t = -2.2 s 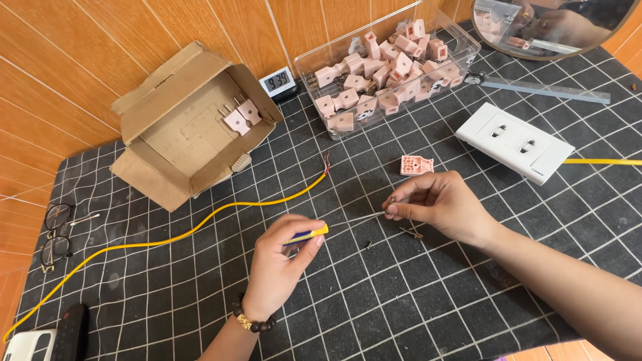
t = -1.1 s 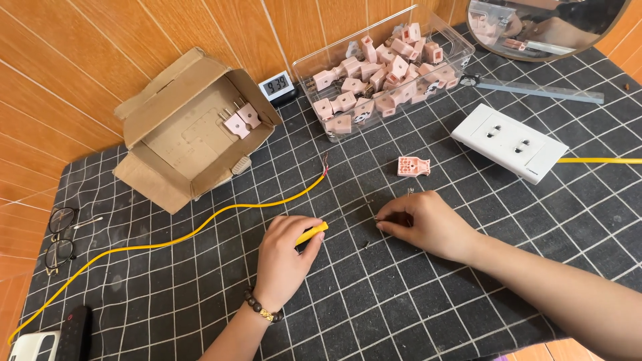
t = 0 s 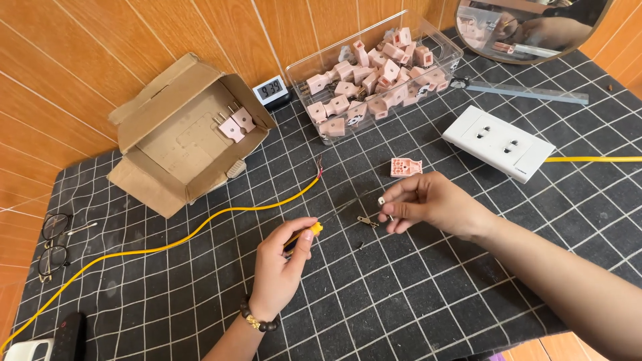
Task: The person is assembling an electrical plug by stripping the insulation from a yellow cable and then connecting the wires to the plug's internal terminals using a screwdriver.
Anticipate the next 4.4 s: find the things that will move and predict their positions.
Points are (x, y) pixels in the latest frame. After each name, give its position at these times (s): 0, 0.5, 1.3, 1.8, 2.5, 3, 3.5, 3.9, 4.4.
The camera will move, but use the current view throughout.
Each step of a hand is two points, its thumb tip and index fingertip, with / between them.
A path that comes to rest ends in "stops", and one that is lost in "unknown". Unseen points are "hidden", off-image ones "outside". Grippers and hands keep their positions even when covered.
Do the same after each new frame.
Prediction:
yellow and blue screwdriver: (316, 229) (321, 238) (325, 239) (323, 237) (320, 238) (321, 236) (322, 236) (313, 224) (312, 226)
left hand: (308, 234)/(317, 222) (322, 245)/(325, 228) (319, 245)/(327, 231) (320, 245)/(322, 222) (321, 247)/(322, 230) (319, 243)/(323, 226) (315, 241)/(323, 230) (307, 230)/(309, 218) (306, 225)/(303, 208)

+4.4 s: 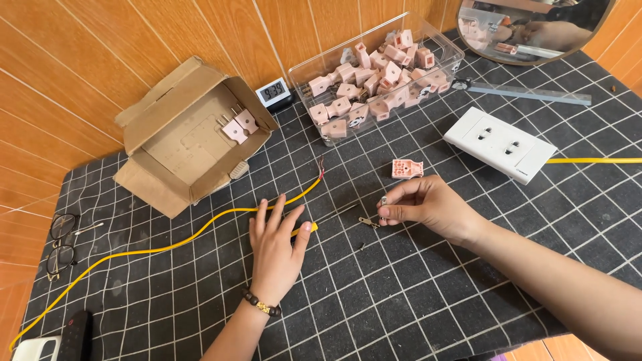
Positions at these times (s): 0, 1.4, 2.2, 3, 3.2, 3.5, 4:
yellow cable with stripped end: (192, 239) (194, 281) (195, 281) (195, 275) stops
metal plug prong: (383, 207) (387, 197) (391, 236) stops
left hand: (307, 225)/(305, 208) (333, 251)/(338, 235) (331, 255)/(347, 236) (321, 248)/(340, 231) (320, 248)/(340, 231) (315, 248)/(335, 231) (316, 245)/(332, 227)
right hand: (383, 214)/(381, 212) (386, 205)/(386, 205) (375, 223)/(365, 221) (374, 227)/(368, 224) (376, 226)/(376, 234) (380, 236)/(398, 242) (381, 232)/(384, 216)

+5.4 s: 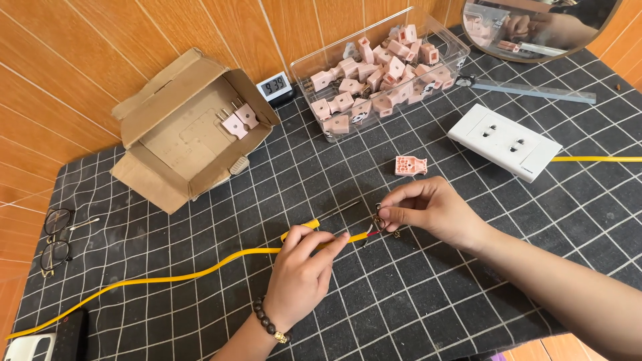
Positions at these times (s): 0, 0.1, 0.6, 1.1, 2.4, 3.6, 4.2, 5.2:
yellow and blue screwdriver: (314, 224) (314, 224) (314, 224) (314, 224) (317, 236) (319, 239) stops
left hand: (328, 249)/(348, 235) (328, 249)/(348, 235) (324, 250)/(347, 235) (349, 264)/(359, 250) (308, 239)/(311, 231) (305, 238)/(315, 232) (309, 245)/(326, 250) (320, 248)/(325, 231)

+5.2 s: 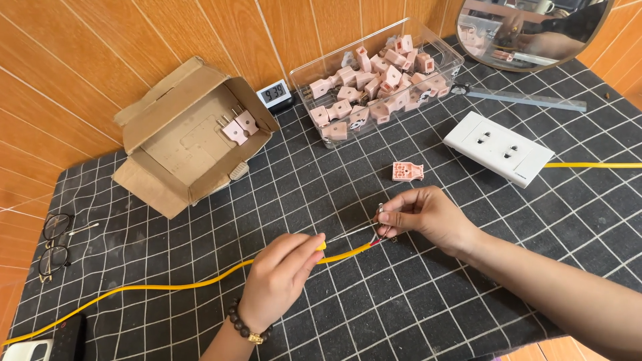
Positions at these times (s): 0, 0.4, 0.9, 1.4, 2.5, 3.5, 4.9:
yellow and blue screwdriver: (321, 245) (319, 247) (322, 282) stops
metal plug prong: (393, 238) (393, 238) (393, 238) (393, 238) (388, 228) (378, 216) (375, 216)
left hand: (318, 253)/(322, 236) (321, 247)/(326, 236) (344, 264)/(339, 260) stops
right hand: (382, 219)/(378, 219) (381, 216)/(376, 212) (378, 223)/(373, 221) (399, 223)/(379, 222) (394, 236)/(388, 231) (386, 215)/(382, 212) (384, 216)/(382, 213)

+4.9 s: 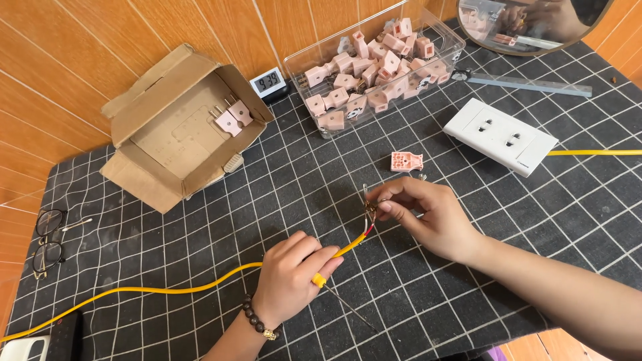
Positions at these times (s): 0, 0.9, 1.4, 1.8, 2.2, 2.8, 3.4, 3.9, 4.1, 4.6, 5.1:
yellow and blue screwdriver: (318, 280) (309, 262) (309, 261) (310, 257) (306, 234) (309, 239) (314, 235) (317, 237) (318, 236) (324, 242) (304, 223)
yellow cable with stripped end: (193, 290) (191, 277) (192, 275) (191, 271) (192, 272) stops
left hand: (341, 257)/(336, 252) (330, 244)/(326, 237) (329, 243)/(326, 237) (333, 249)/(323, 231) (311, 245)/(299, 235) (303, 242)/(305, 235) (306, 241)/(312, 228) (316, 248)/(316, 229) (312, 244)/(317, 231) (325, 251)/(324, 236) (302, 228)/(304, 217)
right hand: (382, 208)/(381, 205) (386, 195)/(377, 200) (388, 196)/(379, 201) (384, 199)/(380, 202) (383, 209)/(372, 198) (381, 215)/(370, 207) (379, 216)/(371, 212) (379, 214)/(371, 211) (380, 213)/(372, 212) (379, 213)/(373, 213) (367, 226)/(362, 220)

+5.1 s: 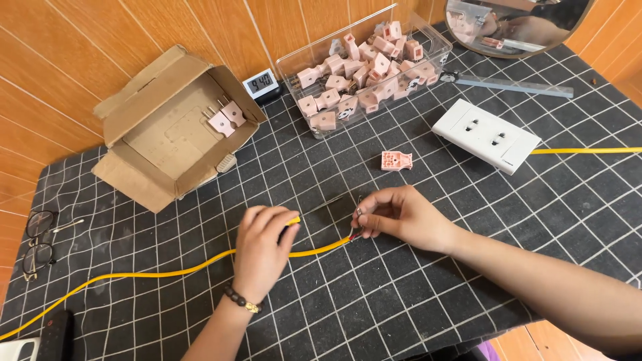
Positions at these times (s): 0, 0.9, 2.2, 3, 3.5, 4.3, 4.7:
yellow cable with stripped end: (188, 271) (170, 282) (169, 294) (175, 297) stops
metal plug prong: (358, 205) (343, 203) (351, 202) stops
metal plug prong: (358, 215) (348, 209) (358, 203) (358, 204) (360, 203) stops
pink plug casing half: (396, 160) (391, 162) (362, 205) (357, 212) stops
left hand: (294, 226)/(295, 216) (327, 252)/(330, 242) (318, 243)/(334, 232) stops
right hand: (357, 223)/(352, 217) (386, 175)/(392, 166) (354, 221)/(350, 216) (352, 219)/(349, 226) (354, 222)/(350, 226) (352, 221)/(347, 223) (355, 210)/(347, 224)

